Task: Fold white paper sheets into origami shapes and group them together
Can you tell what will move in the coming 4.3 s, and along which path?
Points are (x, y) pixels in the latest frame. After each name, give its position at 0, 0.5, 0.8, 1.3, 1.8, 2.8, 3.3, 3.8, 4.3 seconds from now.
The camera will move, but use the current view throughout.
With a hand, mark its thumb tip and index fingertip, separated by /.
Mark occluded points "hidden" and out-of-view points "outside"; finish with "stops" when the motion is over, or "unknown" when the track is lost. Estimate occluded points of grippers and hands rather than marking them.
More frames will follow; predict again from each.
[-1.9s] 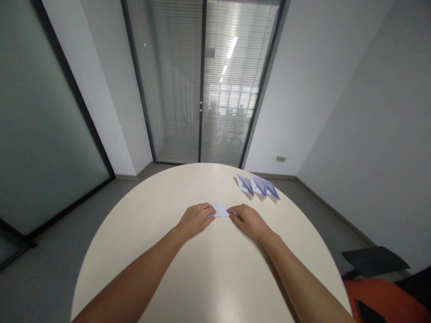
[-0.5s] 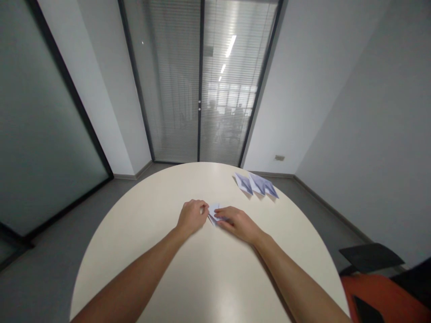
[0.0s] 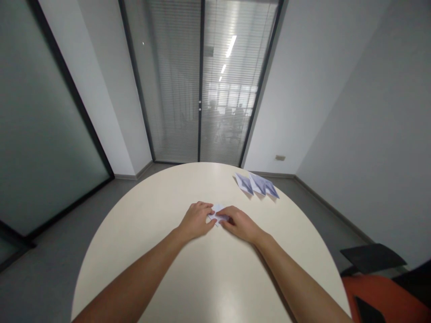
white origami paper boat: (217, 214) (217, 216) (217, 216) (218, 213) (221, 208) (220, 209) (219, 209) (218, 203) (215, 194)
left hand: (215, 220)/(216, 214) (217, 223)/(219, 213) (216, 223)/(220, 213) (216, 222)/(219, 209) (215, 215)/(221, 200) (215, 206)/(218, 205) (214, 204)/(217, 205) (204, 197)/(205, 196) (194, 190)/(195, 193)
right hand: (221, 221)/(215, 216) (221, 224)/(215, 207) (220, 223)/(216, 206) (220, 219)/(219, 201) (220, 216)/(223, 194) (224, 209)/(222, 205) (226, 206)/(223, 206) (233, 199)/(232, 199) (239, 195)/(240, 196)

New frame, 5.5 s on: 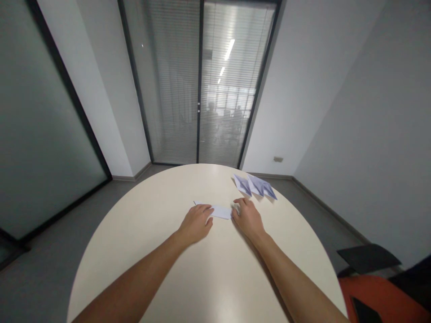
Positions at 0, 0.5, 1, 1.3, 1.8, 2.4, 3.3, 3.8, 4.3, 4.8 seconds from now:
white origami paper boat: (217, 212) (215, 213) (215, 210) (215, 208) (217, 203) (232, 179) (230, 183) stops
left hand: (211, 219)/(216, 211) (212, 222)/(215, 209) (210, 219)/(210, 206) (210, 219)/(206, 203) unknown
right hand: (235, 208)/(231, 204) (215, 224)/(213, 208) (221, 219)/(219, 210) (224, 218)/(225, 210) (229, 209)/(226, 205) (240, 187)/(236, 184) (218, 218)/(221, 202) (219, 221)/(222, 206) (222, 215)/(222, 205) (238, 194)/(233, 194)

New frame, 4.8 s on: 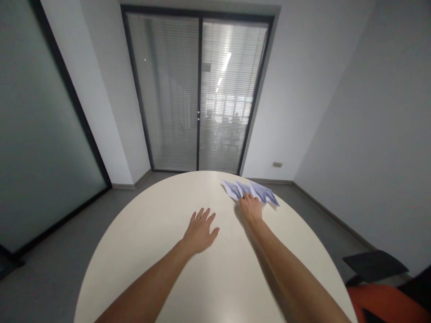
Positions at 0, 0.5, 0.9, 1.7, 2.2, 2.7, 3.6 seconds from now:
white origami paper boat: (233, 191) (208, 205) (210, 210) (213, 206) (214, 207) (208, 208) (221, 212)
left hand: (217, 229)/(215, 214) (206, 207)/(191, 195) (203, 209)/(185, 193) (197, 200)/(197, 202) (193, 202)/(196, 201) (186, 202)/(189, 198) (200, 199)/(202, 193)
right hand: (242, 202)/(238, 202) (228, 215)/(227, 217) (230, 210)/(232, 212) (235, 211)/(232, 208) (234, 210)/(232, 211) (238, 217)/(236, 220) (250, 202)/(248, 198)

